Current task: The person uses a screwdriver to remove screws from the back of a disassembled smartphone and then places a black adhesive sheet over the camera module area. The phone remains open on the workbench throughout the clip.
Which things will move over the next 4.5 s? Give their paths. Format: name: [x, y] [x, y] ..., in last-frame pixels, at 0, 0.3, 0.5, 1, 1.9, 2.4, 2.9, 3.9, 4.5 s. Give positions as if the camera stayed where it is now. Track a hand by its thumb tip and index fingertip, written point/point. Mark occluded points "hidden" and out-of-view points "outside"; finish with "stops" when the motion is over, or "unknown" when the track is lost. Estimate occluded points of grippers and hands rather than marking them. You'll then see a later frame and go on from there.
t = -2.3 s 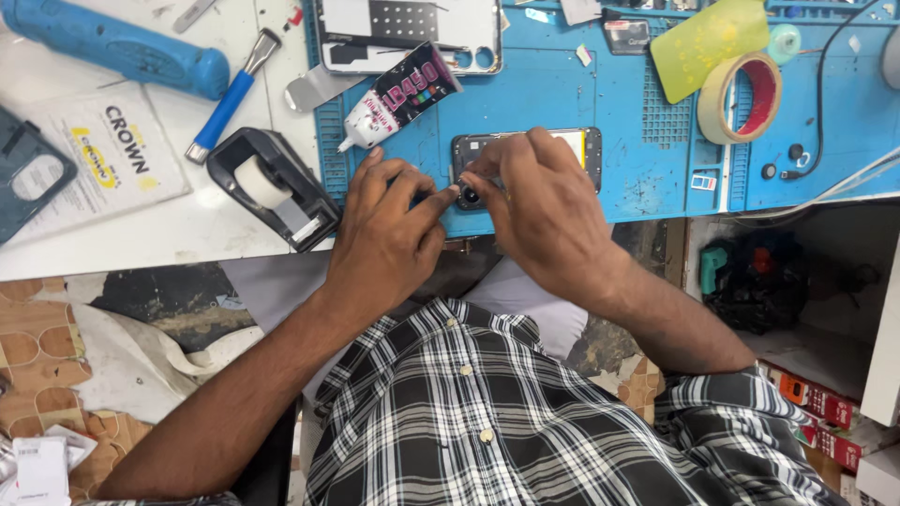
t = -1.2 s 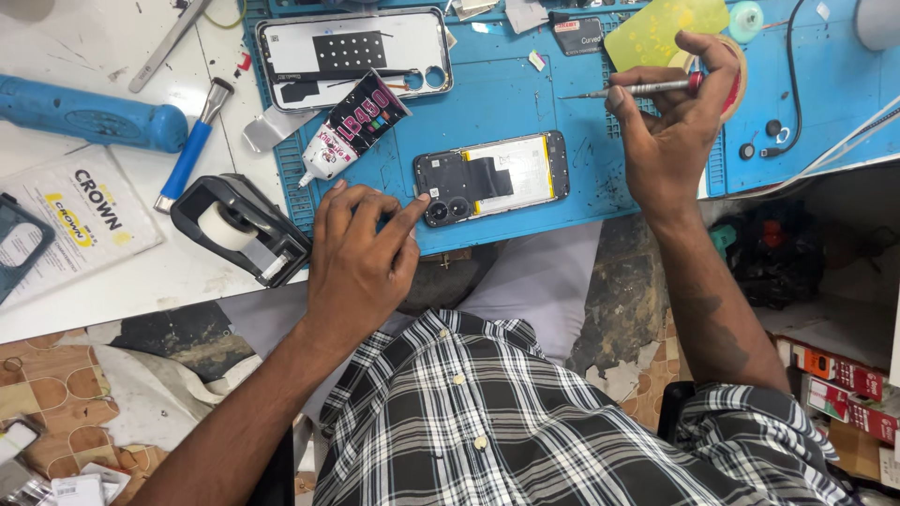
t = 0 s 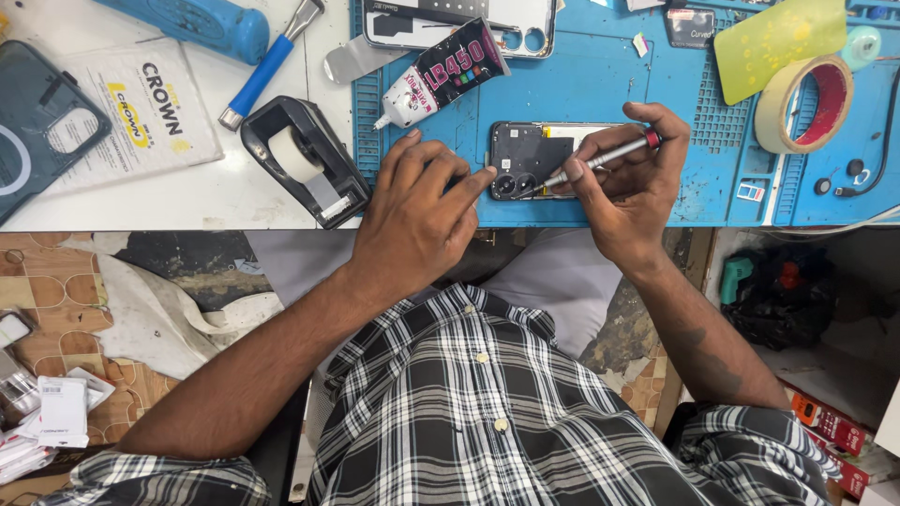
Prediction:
silver precision screwdriver with red cap: [598, 162] [595, 164] [596, 171] [561, 212] [546, 194] [544, 187] [544, 189] [538, 187] [724, 87]
left hand: [470, 208]/[487, 171] [469, 208]/[485, 173] [469, 206]/[483, 172] [472, 206]/[486, 172] [488, 210]/[508, 165] [497, 213]/[507, 162] [497, 213]/[505, 163] [487, 215]/[501, 165] [485, 223]/[496, 172]
right hand: [573, 162]/[631, 117] [571, 164]/[627, 118] [568, 174]/[625, 130] [542, 219]/[551, 212] [530, 210]/[561, 188] [529, 204]/[549, 178] [534, 202]/[558, 174] [524, 196]/[546, 173] [697, 84]/[765, 59]

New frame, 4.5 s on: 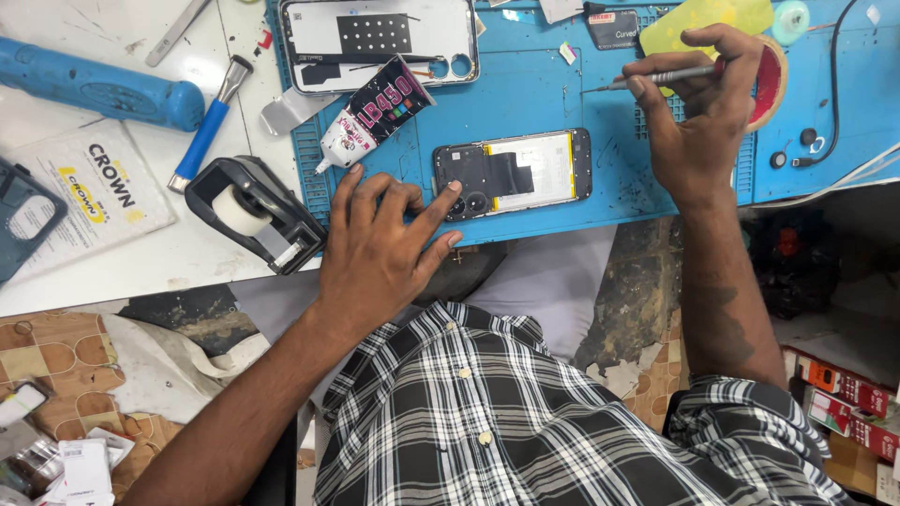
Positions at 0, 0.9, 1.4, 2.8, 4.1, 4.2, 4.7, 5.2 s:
silver precision screwdriver with red cap: [661, 79] [640, 94] [546, 135] hidden hidden hidden [668, 60] [643, 86]
left hand: [452, 240]/[454, 190] [460, 239]/[452, 182] [463, 239]/[440, 172] [465, 235]/[440, 172] [463, 237]/[440, 169] [462, 238]/[439, 172] [455, 242]/[449, 176] [451, 249]/[441, 189]
right hand: [637, 78]/[693, 48] [607, 96]/[672, 54] [526, 135]/[572, 83] [491, 204]/[485, 187] [471, 185]/[483, 160] [470, 183]/[478, 159] [635, 59]/[706, 17] [620, 85]/[681, 44]

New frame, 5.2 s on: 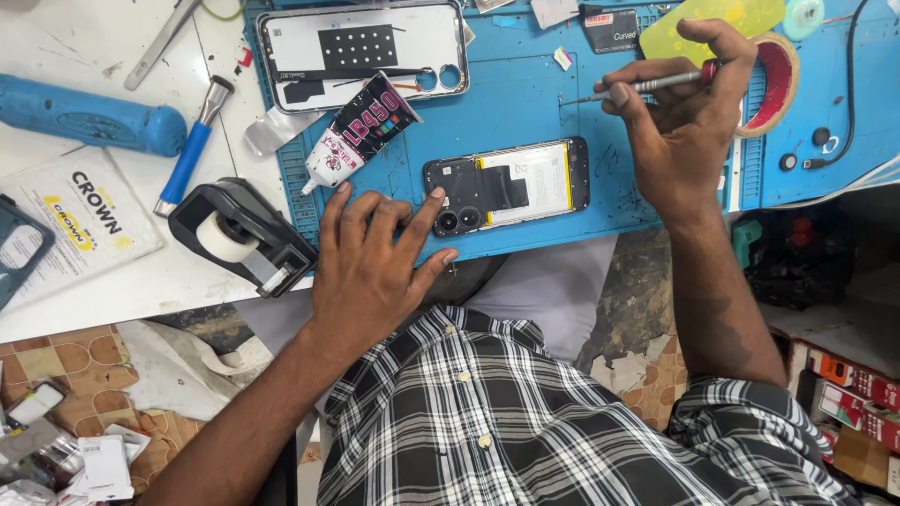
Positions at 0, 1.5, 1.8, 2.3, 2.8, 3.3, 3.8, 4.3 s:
silver precision screwdriver with red cap: [644, 87] [574, 124] [553, 142] [553, 145] [552, 146] [562, 136] [563, 128] [566, 141]
left hand: [448, 257]/[436, 197] [474, 214]/[463, 162] [479, 220]/[472, 187] [479, 220]/[474, 192] [475, 218]/[470, 195] [440, 191]/[435, 171] [436, 197]/[429, 180] [450, 206]/[446, 189]
right hand: [621, 86]/[684, 44] [565, 118]/[599, 58] [545, 136]/[576, 71] [545, 139]/[574, 75] [544, 140]/[573, 76] [545, 131]/[594, 78] [546, 125]/[597, 71] [546, 138]/[595, 85]

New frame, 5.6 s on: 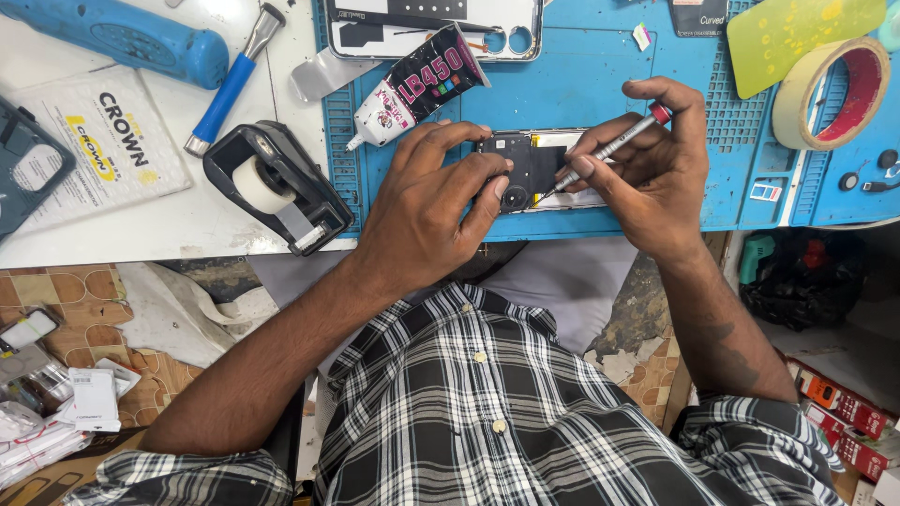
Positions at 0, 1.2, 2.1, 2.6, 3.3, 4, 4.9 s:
silver precision screwdriver with red cap: [607, 152] [564, 216] [563, 195] [571, 199] [595, 135] [547, 127] [574, 160]
left hand: [502, 188]/[501, 168] [492, 166]/[487, 148] [496, 158]/[485, 148] [493, 155]/[480, 148] [447, 174]/[460, 130] [444, 153]/[459, 100] [464, 163]/[483, 135]
right hand: [582, 156]/[635, 98] [549, 227]/[574, 222] [555, 214]/[593, 178] [561, 204]/[590, 186] [552, 140]/[612, 93] [520, 138]/[560, 87] [551, 172]/[601, 115]

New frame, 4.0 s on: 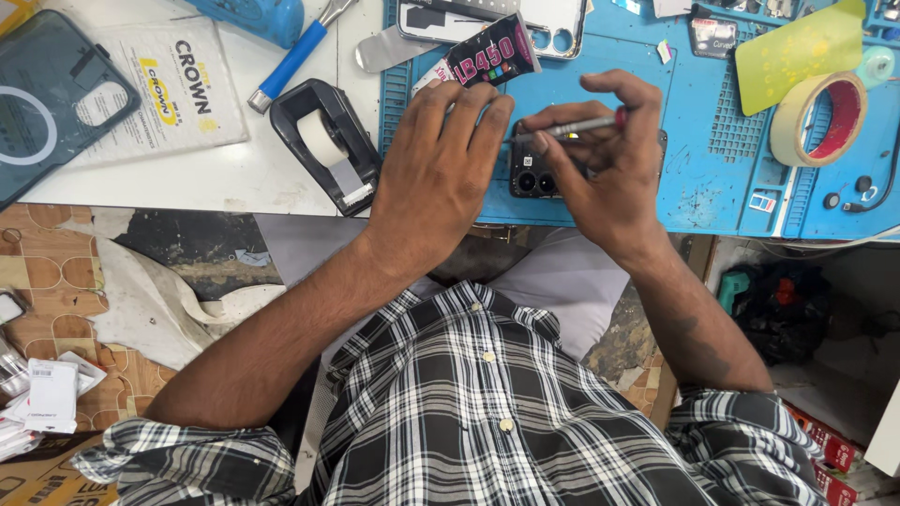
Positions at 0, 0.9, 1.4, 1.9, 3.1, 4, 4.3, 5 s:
silver precision screwdriver with red cap: [574, 128] [592, 163] [591, 160] [590, 183] hidden hidden [744, 87] [675, 120]
left hand: [476, 144]/[499, 95] [492, 157]/[515, 130] [496, 156]/[516, 130] [493, 159]/[515, 127] [459, 153]/[489, 97] [469, 164]/[506, 110] [477, 152]/[512, 106] [487, 162]/[508, 119]
right hand: [545, 139]/[591, 91] [569, 175]/[621, 122] [573, 170]/[623, 120] [559, 191]/[600, 147] [527, 238]/[515, 195] [534, 221]/[532, 194] [696, 103]/[821, 32] [658, 124]/[735, 71]

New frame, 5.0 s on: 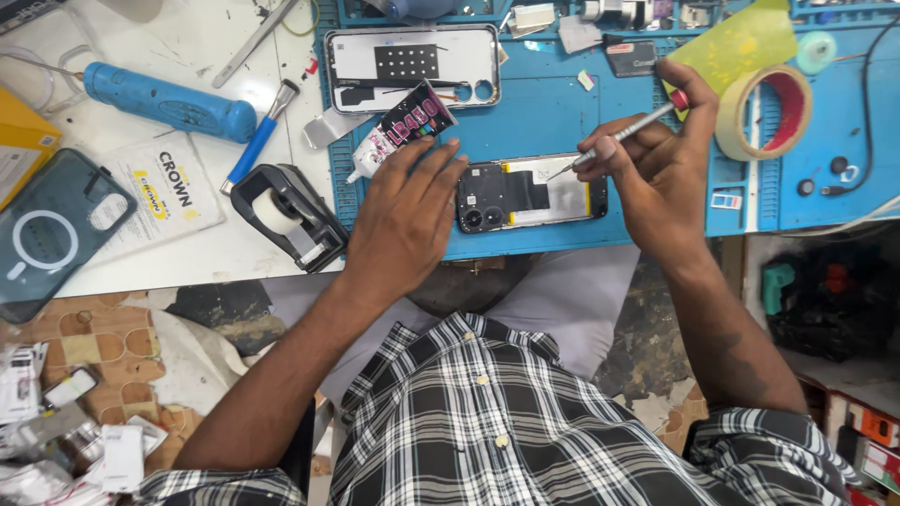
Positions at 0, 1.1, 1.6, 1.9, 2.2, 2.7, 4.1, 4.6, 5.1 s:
silver precision screwdriver with red cap: [622, 135] [625, 136] [559, 213] [558, 218] [529, 224] [506, 227] [536, 198] [537, 201] [530, 215]
black, pink and white LB450 glue tube: [404, 129] [299, 99] stops
left hand: [448, 201]/[458, 160] [310, 147]/[269, 87] [299, 157]/[259, 93] [361, 174]/[352, 134] [468, 240]/[490, 194] [490, 235]/[496, 189] [479, 156]/[506, 98] [474, 169]/[488, 114] [462, 220]/[491, 180]
right hand: [605, 141]/[667, 81] [610, 136]/[673, 93] [541, 219]/[584, 175] [540, 223]/[573, 189] [530, 237]/[539, 209] [517, 248]/[520, 216] [531, 219]/[534, 189] [526, 224]/[534, 191] [535, 232]/[541, 203]

